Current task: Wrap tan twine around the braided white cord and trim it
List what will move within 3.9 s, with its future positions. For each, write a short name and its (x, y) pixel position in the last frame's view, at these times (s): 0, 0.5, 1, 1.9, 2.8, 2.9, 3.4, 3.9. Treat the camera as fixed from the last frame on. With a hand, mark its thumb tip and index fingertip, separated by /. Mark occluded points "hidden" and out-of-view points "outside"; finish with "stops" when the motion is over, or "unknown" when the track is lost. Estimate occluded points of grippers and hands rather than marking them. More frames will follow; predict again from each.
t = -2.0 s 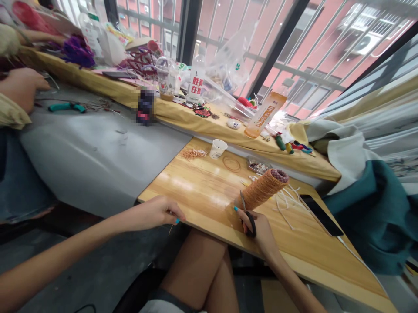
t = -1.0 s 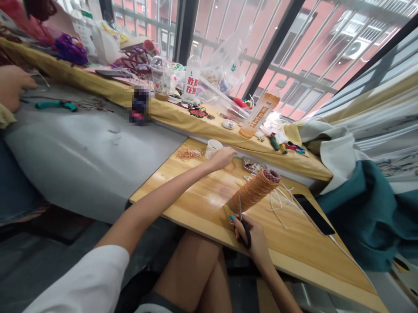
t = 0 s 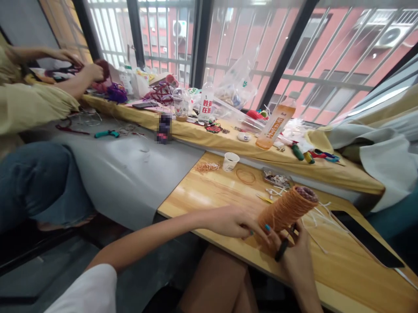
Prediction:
spool of tan twine: (287, 210) (280, 203) stops
small black-handled scissors: (286, 243) (326, 286) (271, 242) (247, 249) (245, 233) (245, 234) (244, 235) (247, 238)
left hand: (244, 230)/(268, 245) (204, 203)/(213, 201) (176, 211)/(181, 210) (173, 217)/(179, 215) (175, 222)/(180, 223) (175, 222)/(181, 224) (174, 224)/(181, 225) (206, 188)/(215, 184)
right hand: (268, 229)/(289, 216) (312, 275)/(295, 258) (258, 233)/(251, 237) (233, 242)/(226, 242) (229, 226)/(237, 239) (230, 227)/(237, 240) (233, 228)/(237, 246) (234, 230)/(243, 248)

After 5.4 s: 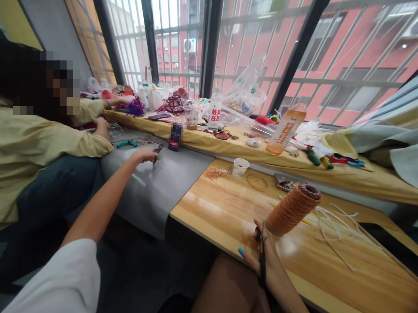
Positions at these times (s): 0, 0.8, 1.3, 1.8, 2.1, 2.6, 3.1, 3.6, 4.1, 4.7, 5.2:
spool of tan twine: (292, 210) (292, 210) (292, 210) (292, 210) (297, 213) (271, 195) stops
small black-handled scissors: (262, 252) (271, 264) (310, 244) (302, 251) (289, 259) (280, 258) (293, 245) (267, 210) (263, 204) (262, 206) (260, 208)
large black-handled shears: (155, 153) (152, 239) (148, 255) hidden hidden hidden hidden hidden hidden hidden hidden
cut length of tan twine: hidden hidden hidden hidden hidden hidden (206, 242) (197, 242) (195, 244) (191, 245) (191, 250)
left hand: (161, 152)/(160, 155) (128, 225)/(136, 228) (131, 239)/(145, 233) unknown
right hand: (247, 248)/(257, 220) (259, 252)/(266, 234) (297, 232)/(313, 223) (289, 237)/(297, 233) (276, 246)/(280, 239) (266, 251)/(268, 227) (275, 242)/(269, 231) (252, 200)/(258, 218) (251, 195)/(260, 214) (251, 197)/(259, 215) (247, 199)/(254, 215)

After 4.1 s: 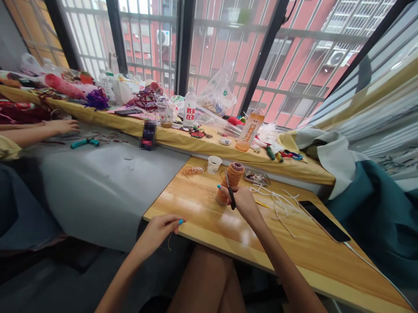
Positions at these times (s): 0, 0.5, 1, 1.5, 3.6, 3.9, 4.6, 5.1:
spool of tan twine: (231, 181) (231, 181) (231, 181) (231, 181) (230, 187) (230, 188) (232, 198) (238, 204)
small black-handled scissors: (231, 194) (230, 195) (229, 198) (226, 190) (265, 228) (266, 227) (259, 224) (247, 220)
cut length of tan twine: (170, 239) (166, 241) (166, 246) (165, 245) hidden hidden hidden hidden
left hand: (182, 220)/(186, 222) (179, 222)/(182, 223) (177, 225)/(182, 225) (176, 227)/(181, 227) (221, 183)/(221, 169) (220, 174)/(224, 171) (217, 204)/(222, 205) (200, 212)/(205, 218)
right hand: (221, 187)/(228, 202) (221, 189)/(228, 203) (218, 190)/(224, 204) (214, 185)/(223, 200) (258, 220)/(253, 226) (258, 219)/(253, 226) (246, 216)/(254, 203) (234, 217)/(239, 198)

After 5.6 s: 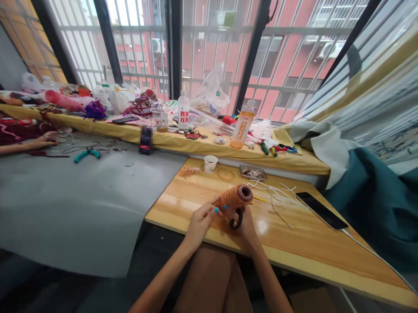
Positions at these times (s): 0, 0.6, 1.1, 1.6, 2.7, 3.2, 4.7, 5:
spool of tan twine: (234, 199) (246, 195) (246, 193) (249, 191) (254, 192) stops
small black-handled scissors: (237, 217) (249, 212) (247, 211) (249, 211) (254, 230) (243, 217) stops
left hand: (219, 209)/(223, 216) (210, 212)/(213, 216) (217, 233)/(220, 239) (210, 224)/(213, 232) (207, 226)/(210, 235) (206, 226)/(210, 234) (198, 208)/(202, 214) (215, 173)/(214, 174)
right hand: (225, 206)/(228, 195) (235, 206)/(247, 193) (236, 206)/(246, 198) (237, 206)/(252, 197) (240, 224)/(242, 234) (230, 213)/(235, 224) (236, 210)/(237, 221) (235, 211)/(235, 219)

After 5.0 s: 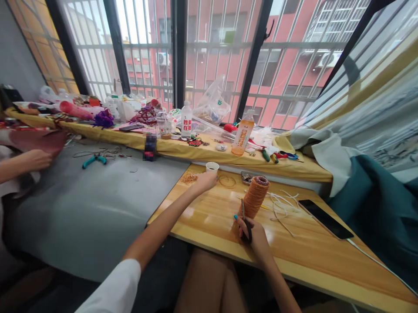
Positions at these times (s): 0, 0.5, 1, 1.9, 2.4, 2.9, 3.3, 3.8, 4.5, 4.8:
spool of tan twine: (253, 199) (253, 199) (257, 204) (249, 210) (252, 211) (250, 212) (247, 213) stops
small black-handled scissors: (245, 223) (256, 230) (260, 226) (253, 232) (254, 239) (253, 238) (256, 236) (254, 236) (252, 238) (252, 239)
left hand: (216, 180)/(215, 181) (230, 178)/(231, 173) (243, 203)/(247, 203) (237, 209)/(241, 207) (235, 212)/(242, 210) (242, 219)/(244, 206) (246, 228)/(244, 205) (237, 223)/(241, 208) (235, 217)/(234, 220) (237, 224)/(236, 228)
right hand: (235, 218)/(235, 226) (250, 220)/(247, 219) (246, 216)/(254, 207) (235, 228)/(238, 214) (240, 229)/(250, 217) (237, 232)/(245, 218) (239, 232)/(251, 216) (238, 232)/(247, 216) (239, 229)/(248, 215) (239, 229)/(249, 216)

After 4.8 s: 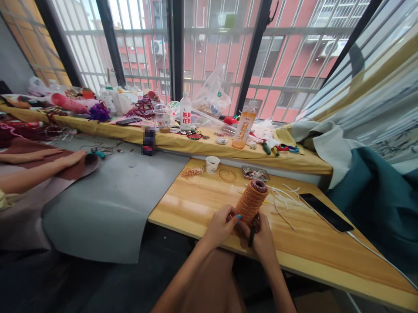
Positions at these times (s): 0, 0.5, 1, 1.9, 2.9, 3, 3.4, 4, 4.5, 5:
spool of tan twine: (251, 202) (257, 201) (257, 201) (257, 201) (257, 201) (257, 201) (257, 201) (257, 201) (261, 202) (265, 210)
small black-handled scissors: (253, 230) (273, 233) (262, 238) (251, 231) (253, 233) (254, 233) (253, 236) (261, 248) (268, 243) (276, 238)
cut length of tan twine: hidden hidden hidden (194, 235) (188, 251) (189, 253) (214, 185) (220, 175) hidden hidden
left hand: (240, 216)/(238, 219) (232, 216)/(228, 218) (220, 217)/(217, 222) (194, 223)/(191, 231) (190, 239)/(184, 247) (190, 243)/(183, 253) (215, 182)/(212, 187) (218, 177)/(223, 175) (252, 226)/(257, 204) (246, 223)/(253, 207)
right hand: (241, 220)/(250, 208) (262, 222)/(274, 214) (248, 239)/(246, 230) (244, 224)/(245, 235) (241, 225)/(248, 238) (241, 226)/(248, 238) (242, 230)/(248, 243) (248, 244)/(248, 250) (255, 240)/(255, 232) (260, 228)/(269, 214)

